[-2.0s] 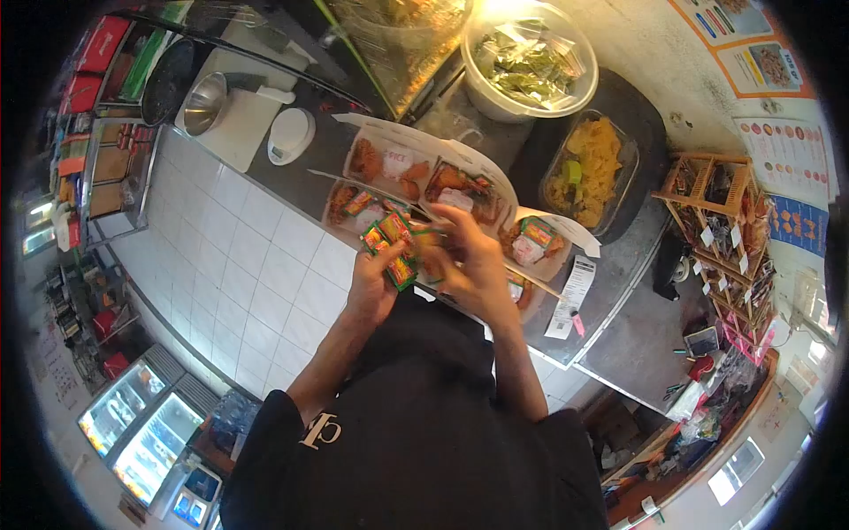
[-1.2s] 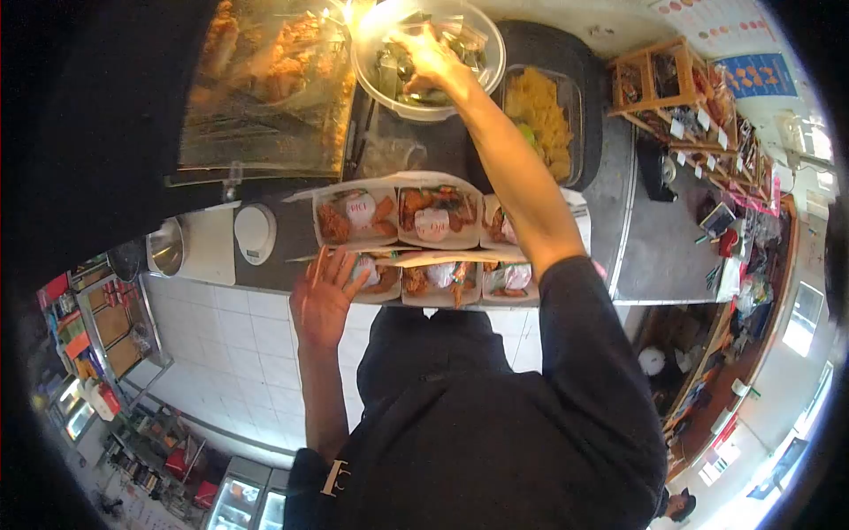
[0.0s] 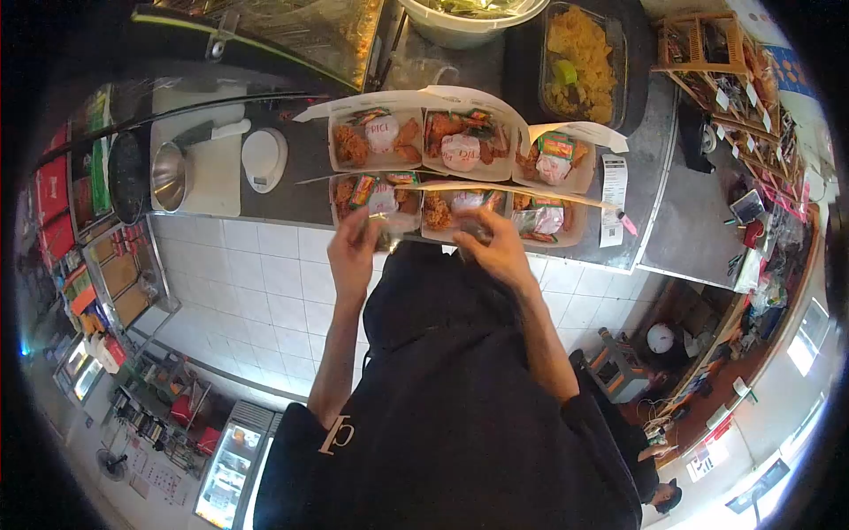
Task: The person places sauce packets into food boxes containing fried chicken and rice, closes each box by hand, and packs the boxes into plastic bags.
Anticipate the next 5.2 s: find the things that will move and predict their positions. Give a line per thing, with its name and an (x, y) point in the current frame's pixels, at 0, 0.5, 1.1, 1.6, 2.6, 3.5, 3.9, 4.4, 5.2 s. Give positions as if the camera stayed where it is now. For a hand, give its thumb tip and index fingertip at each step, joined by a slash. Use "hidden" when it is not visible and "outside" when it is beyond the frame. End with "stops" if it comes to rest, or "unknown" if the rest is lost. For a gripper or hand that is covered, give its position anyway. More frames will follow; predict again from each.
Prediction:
cream and red chicken box: (548, 220) (548, 220) (548, 220) (548, 220) (550, 218) (619, 244) (608, 237) (607, 237) (615, 239)
silvery green sauce packet: (385, 231) (373, 197) stops
silvery green sauce packet: (470, 231) (446, 206) stops
silvery green sauce packet: hidden outside outside (365, 139) (424, 140) (424, 140) hidden hidden hidden
left hand: (371, 224)/(364, 206) (368, 263)/(353, 241) (348, 284)/(338, 269) (381, 264)/(378, 249) (508, 242)/(499, 233) (575, 220)/(575, 212) (576, 237)/(570, 226) (586, 231)/(572, 222) (584, 259)/(605, 212)
right hand: (458, 230)/(460, 214) outside outside (388, 181)/(389, 166) (590, 230)/(591, 218) (654, 237)/(658, 229) (635, 245)/(639, 236) (634, 239)/(630, 236) (621, 261)/(624, 229)

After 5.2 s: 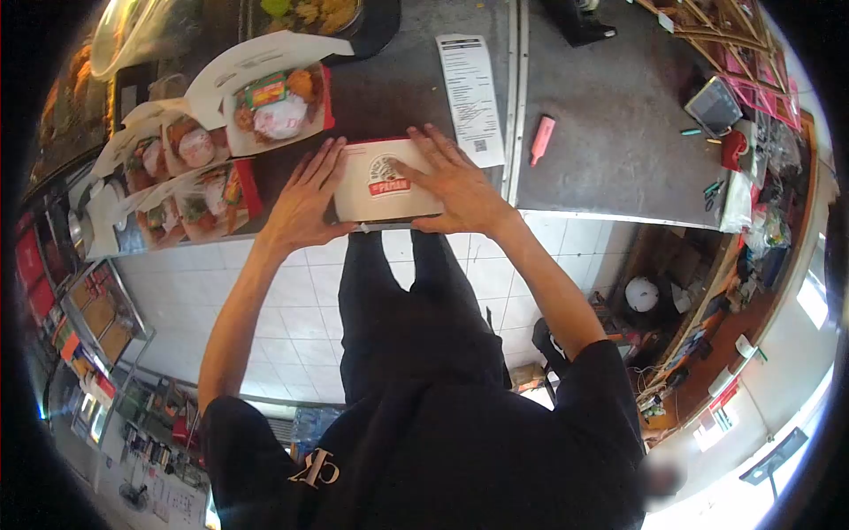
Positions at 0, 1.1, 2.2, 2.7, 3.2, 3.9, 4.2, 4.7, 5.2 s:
cream and red chicken box: (386, 179) (392, 173) (391, 161) (393, 145) (391, 147) (572, 75) (593, 98) stops
cream and red chicken box: (277, 106) (277, 106) (277, 106) (277, 106) (277, 106) (277, 106) (277, 106) (381, 146) (412, 175)
left hand: (349, 222)/(345, 145) (378, 211)/(386, 187) (391, 201)/(392, 175) (398, 189)/(396, 161) (403, 189)/(403, 166) (290, 257)/(288, 249) (304, 259)/(305, 252) (310, 178)/(303, 164) (324, 168)/(319, 143)
right hand: (418, 211)/(393, 159) (601, 84)/(613, 74) (612, 57)/(606, 71) (409, 176)/(414, 187) (430, 179)/(446, 168) (563, 104)/(585, 50) (434, 93)/(469, 59) (437, 161)/(440, 146) (506, 168)/(502, 147)

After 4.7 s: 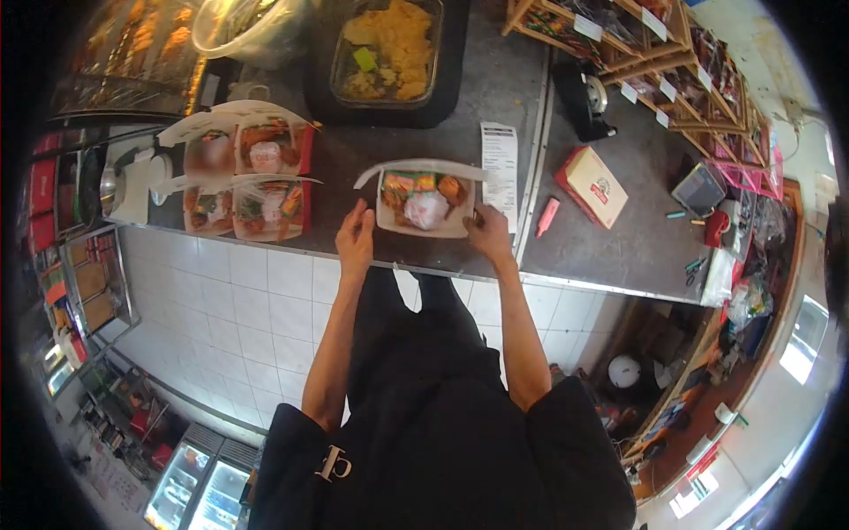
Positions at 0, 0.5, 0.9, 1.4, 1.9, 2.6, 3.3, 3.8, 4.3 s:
cream and red chicken box: (424, 201) (447, 227) (442, 231) (447, 229) (444, 222) (447, 225) (444, 223) (442, 225) (446, 230)
green-orange sauce packet: (418, 182) (418, 182) (418, 182) (418, 182) (423, 199) (412, 224) (404, 218) (412, 226) hidden
left hand: (368, 213)/(362, 200) (384, 207)/(385, 186) (400, 224)/(394, 214) (393, 197)/(385, 193) (405, 230)/(391, 210) (399, 234)/(394, 220) (402, 236)/(401, 219) (405, 233)/(400, 212) (381, 223)/(390, 207)
right hand: (466, 221)/(470, 211) (520, 233)/(520, 217) (497, 256)/(502, 235) (512, 228)/(516, 220) (434, 226)/(439, 217) (422, 223)/(430, 215) (454, 211)/(457, 212) (444, 220)/(445, 214) (510, 250)/(506, 233)

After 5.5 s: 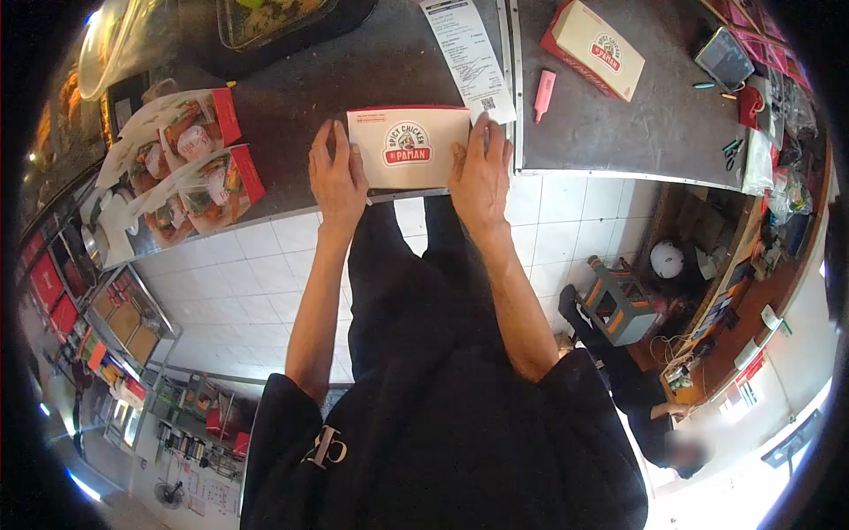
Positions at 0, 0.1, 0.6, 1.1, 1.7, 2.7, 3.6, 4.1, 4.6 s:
cream and red chicken box: (410, 148) (406, 147) (406, 148) (411, 150) (411, 143) (407, 145) (417, 113) (414, 112) (451, 95)
left hand: (356, 148)/(339, 121) (382, 147)/(372, 108) (369, 182)/(390, 116) (376, 182)/(384, 158) (406, 181)/(417, 161) (405, 181)/(415, 165) (422, 153)/(432, 124) (422, 150)/(421, 124) (319, 236)/(308, 226)
right hand: (457, 144)/(473, 114) (430, 148)/(432, 106) (447, 180)/(416, 150) (458, 181)/(453, 163) (612, 26)/(619, 23) outside (437, 152)/(440, 153) (449, 150)/(462, 140) (448, 116)/(405, 46)

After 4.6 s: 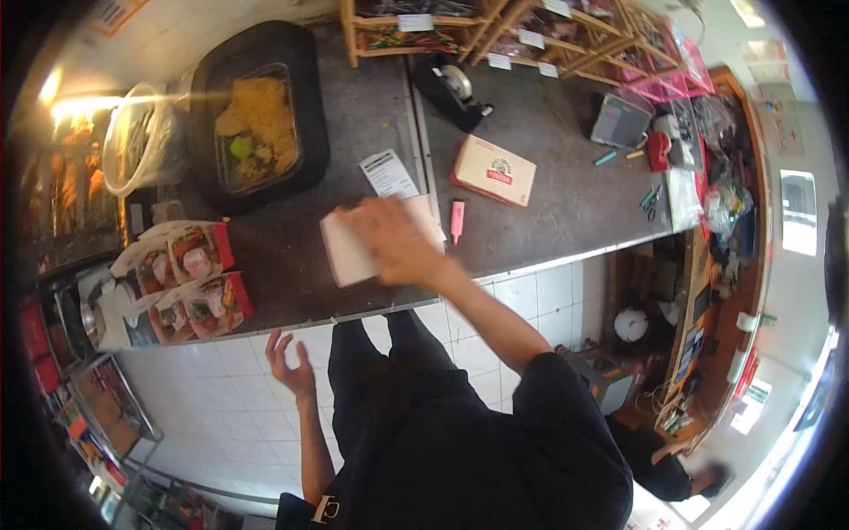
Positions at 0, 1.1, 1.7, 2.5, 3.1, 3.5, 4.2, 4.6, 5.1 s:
cream and red chicken box: (378, 240) (504, 166) (504, 166) (504, 166) (504, 166) (504, 166) (504, 166) (504, 166) (509, 174)
cream and red chicken box: (215, 305) (312, 281) (324, 280) (328, 282) (327, 288) (337, 285) (331, 276) stops
black tape dispenser: (454, 93) (454, 93) (454, 93) (454, 93) (454, 93) (454, 93) (454, 93) (449, 86) (434, 93)
left hand: (299, 344)/(290, 336) (281, 311)/(279, 308) (275, 296)/(273, 286) (296, 291)/(290, 281) (309, 317)/(301, 267) (311, 313)/(306, 291) (326, 310)/(326, 288) (324, 310)/(323, 279) (327, 312)/(320, 275)
right hand: (374, 256)/(342, 215) (352, 283)/(355, 269) (385, 277)/(375, 262) (361, 274)/(369, 257) (346, 308)/(320, 277) (353, 307)/(342, 294) (443, 228)/(442, 212) (463, 119)/(477, 108) (450, 145)/(465, 107)

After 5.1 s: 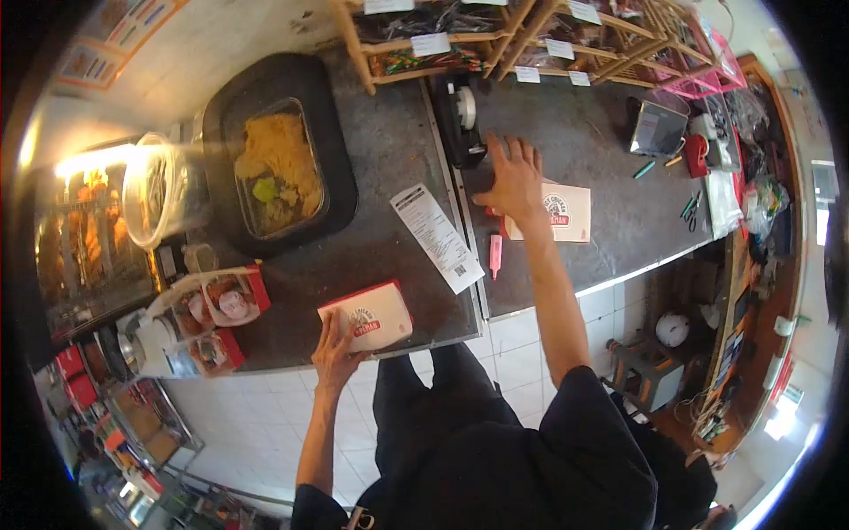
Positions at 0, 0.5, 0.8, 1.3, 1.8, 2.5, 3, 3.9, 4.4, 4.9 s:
cream and red chicken box: (548, 212) (550, 208) (551, 211) (578, 212) stops
cream and red chicken box: (366, 318) (365, 319) (364, 321) (360, 321) (364, 315) (367, 316) (368, 313) (360, 295) (362, 290) (389, 297)
left hand: (366, 353)/(357, 321) (363, 353)/(355, 321) (363, 352)/(354, 323) (362, 350)/(351, 321) (366, 340)/(357, 324) (367, 349)/(367, 327) (363, 340)/(369, 324) (374, 323)/(362, 304) (369, 326)/(364, 307) (335, 382)/(322, 366)
right hand: (482, 181)/(496, 140) (510, 168)/(518, 153) (505, 191)/(515, 173) (375, 346)/(347, 313) (386, 339)/(381, 321) (415, 333)/(401, 324) (469, 123)/(473, 135) (377, 315)/(384, 318) (393, 308)/(406, 291) (400, 309)/(371, 271)

